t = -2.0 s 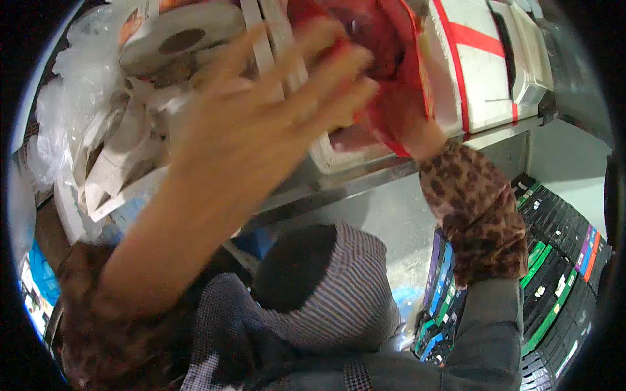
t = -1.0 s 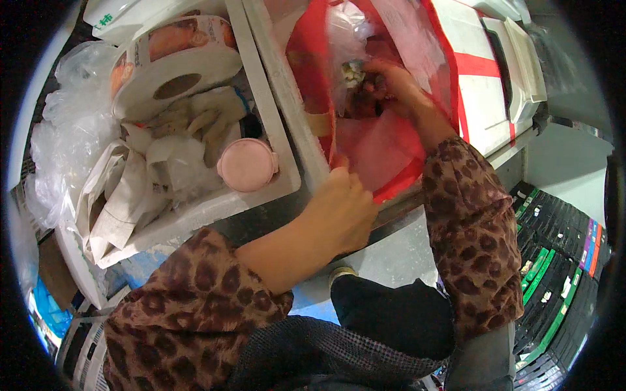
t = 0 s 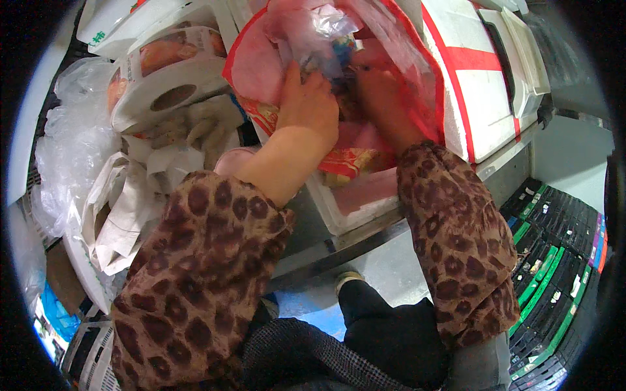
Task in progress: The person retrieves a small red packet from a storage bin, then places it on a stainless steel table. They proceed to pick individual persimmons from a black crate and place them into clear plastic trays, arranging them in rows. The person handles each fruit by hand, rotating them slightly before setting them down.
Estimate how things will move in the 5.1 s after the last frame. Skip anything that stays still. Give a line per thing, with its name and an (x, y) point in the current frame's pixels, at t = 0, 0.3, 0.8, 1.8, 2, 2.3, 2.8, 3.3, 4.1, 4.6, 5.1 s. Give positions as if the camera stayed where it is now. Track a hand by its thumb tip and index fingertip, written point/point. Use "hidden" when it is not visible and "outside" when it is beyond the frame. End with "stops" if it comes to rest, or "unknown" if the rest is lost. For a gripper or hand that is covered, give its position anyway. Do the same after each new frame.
red gift bag with gold pattern: (335, 86) (342, 89) (343, 91) (344, 92) (343, 91) (346, 89) (340, 91) (335, 89) (341, 92) (349, 92) (355, 60)
small red snack packet: hidden hidden (365, 85) (346, 81) hidden hidden hidden hidden hidden hidden hidden
small red snack packet: hidden hidden hidden hidden hidden hidden hidden hidden (353, 80) (377, 110) (408, 155)
left hand: (321, 115)/(318, 101) (327, 112)/(325, 105) (328, 116)/(321, 103) (348, 92)/(332, 87) (330, 109)/(327, 107) (330, 115)/(327, 112) (327, 116)/(325, 110) (325, 112)/(329, 102) (355, 94)/(334, 83) (390, 105)/(380, 77) (256, 299)/(221, 271)
right hand: (353, 78)/(356, 74) (356, 75)/(354, 70) (364, 70)/(366, 72) (363, 70)/(359, 71) (381, 96)/(380, 96) (380, 103)/(378, 102) (370, 89)/(355, 67) (366, 81)/(364, 69) (363, 82)/(355, 79) (387, 70)/(379, 67) (382, 178)/(375, 139)

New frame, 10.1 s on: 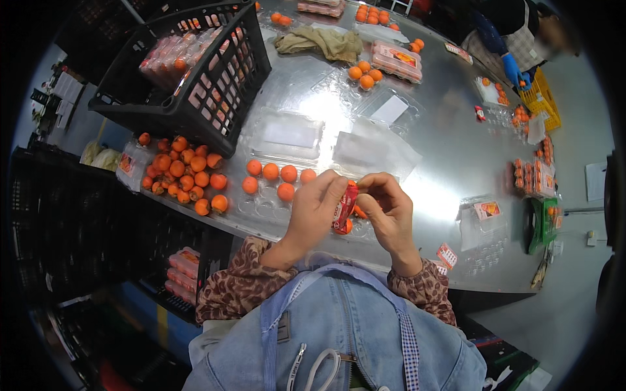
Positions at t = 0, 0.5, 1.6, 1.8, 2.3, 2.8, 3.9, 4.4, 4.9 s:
small red snack packet: (344, 207) (350, 229) (366, 218) (368, 217) (361, 214) (362, 229) (374, 198) (382, 231) (389, 300)
left hand: (341, 179)/(342, 195) (357, 198)/(359, 207) (376, 216)/(368, 186) (379, 226)/(371, 203) (368, 210)/(368, 201) (358, 195)/(364, 201) (359, 197)/(362, 185) (368, 234)/(368, 234) (322, 371)/(328, 366)
right hand: (357, 197)/(359, 186) (358, 209)/(363, 205) (391, 220)/(395, 206) (379, 216)/(381, 205) (375, 208)/(377, 206) (366, 210)/(373, 208) (364, 211)/(382, 192) (424, 258)/(424, 246) (446, 365)/(444, 359)

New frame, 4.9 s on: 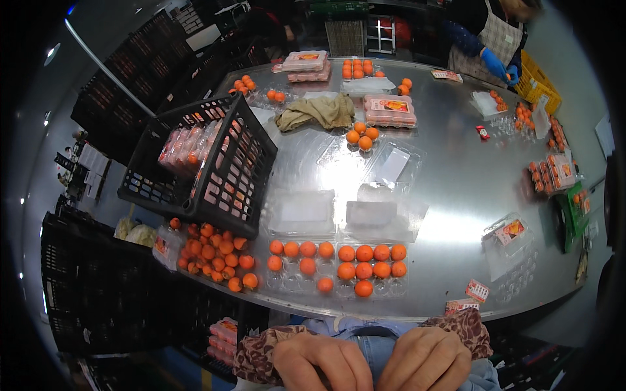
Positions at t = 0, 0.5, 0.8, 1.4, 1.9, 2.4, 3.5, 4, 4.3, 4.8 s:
small red snack packet: (373, 361) outside (355, 290) (254, 323) hidden hidden (288, 234) hidden hidden hidden
left hand: outside outside (394, 325)/(349, 272) (246, 319)/(254, 313) (253, 315)/(267, 326) (320, 353)/(327, 364) (288, 239)/(289, 235) (277, 215)/(275, 213) (308, 244)/(305, 240) (332, 380)/(346, 369)
right hand: outside outside (375, 289)/(378, 284) (288, 327)/(278, 320) (343, 318)/(343, 310) (398, 313)/(400, 306) unknown

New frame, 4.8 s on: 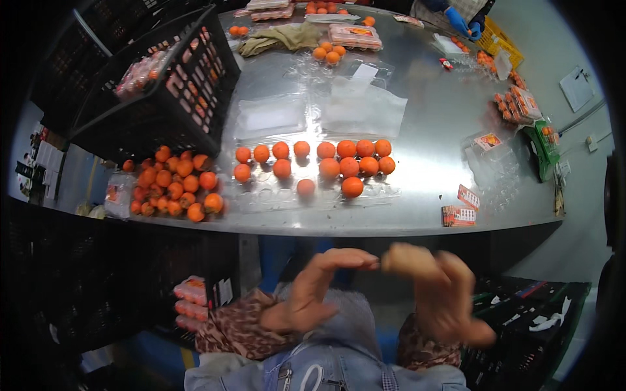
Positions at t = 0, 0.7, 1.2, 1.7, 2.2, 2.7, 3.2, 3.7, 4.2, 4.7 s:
orange persimmon: (352, 187) (352, 187) (352, 187) (352, 187) (352, 187) (352, 187) (352, 187) (361, 187) (329, 178) (320, 181)
left hand: (339, 303)/(357, 278) (121, 223)/(123, 170) (234, 216)/(225, 210) (244, 207)/(240, 200) (246, 206)/(245, 198) (248, 203)/(246, 195) (244, 185)/(244, 177) (281, 181)/(279, 177) (326, 178)/(329, 178) (308, 183)/(312, 182)
right hand: (426, 329)/(434, 270) (470, 285)/(519, 258) (390, 147)/(388, 155) (399, 139)/(403, 142) (390, 133)/(408, 127) (401, 135)/(422, 129) (358, 203)/(369, 182) (353, 203)/(368, 186) (320, 193)/(328, 164) (318, 197)/(319, 170)

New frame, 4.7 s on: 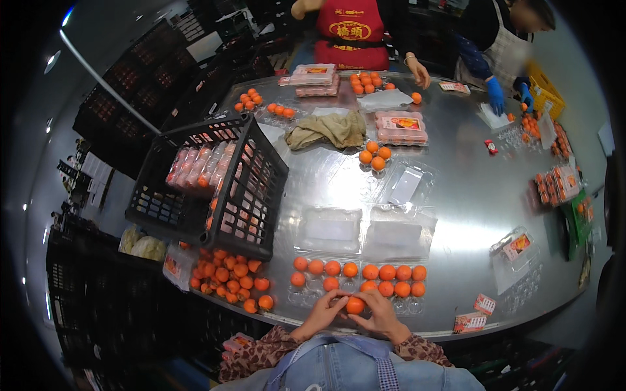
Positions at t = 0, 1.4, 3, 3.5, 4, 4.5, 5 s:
orange persimmon: (355, 305) (323, 302) stops
left hand: (346, 299)/(350, 294) (339, 312)/(332, 290) (333, 316)/(333, 292) (337, 314)/(335, 290) (338, 317)/(335, 293) (334, 311)/(330, 294) (332, 310)/(331, 299)
right hand: (352, 314)/(356, 295) (339, 307)/(343, 299) (343, 307)/(345, 301) (340, 309)/(342, 296) (341, 307)/(341, 301) (336, 309)/(339, 300) (340, 306)/(343, 297)

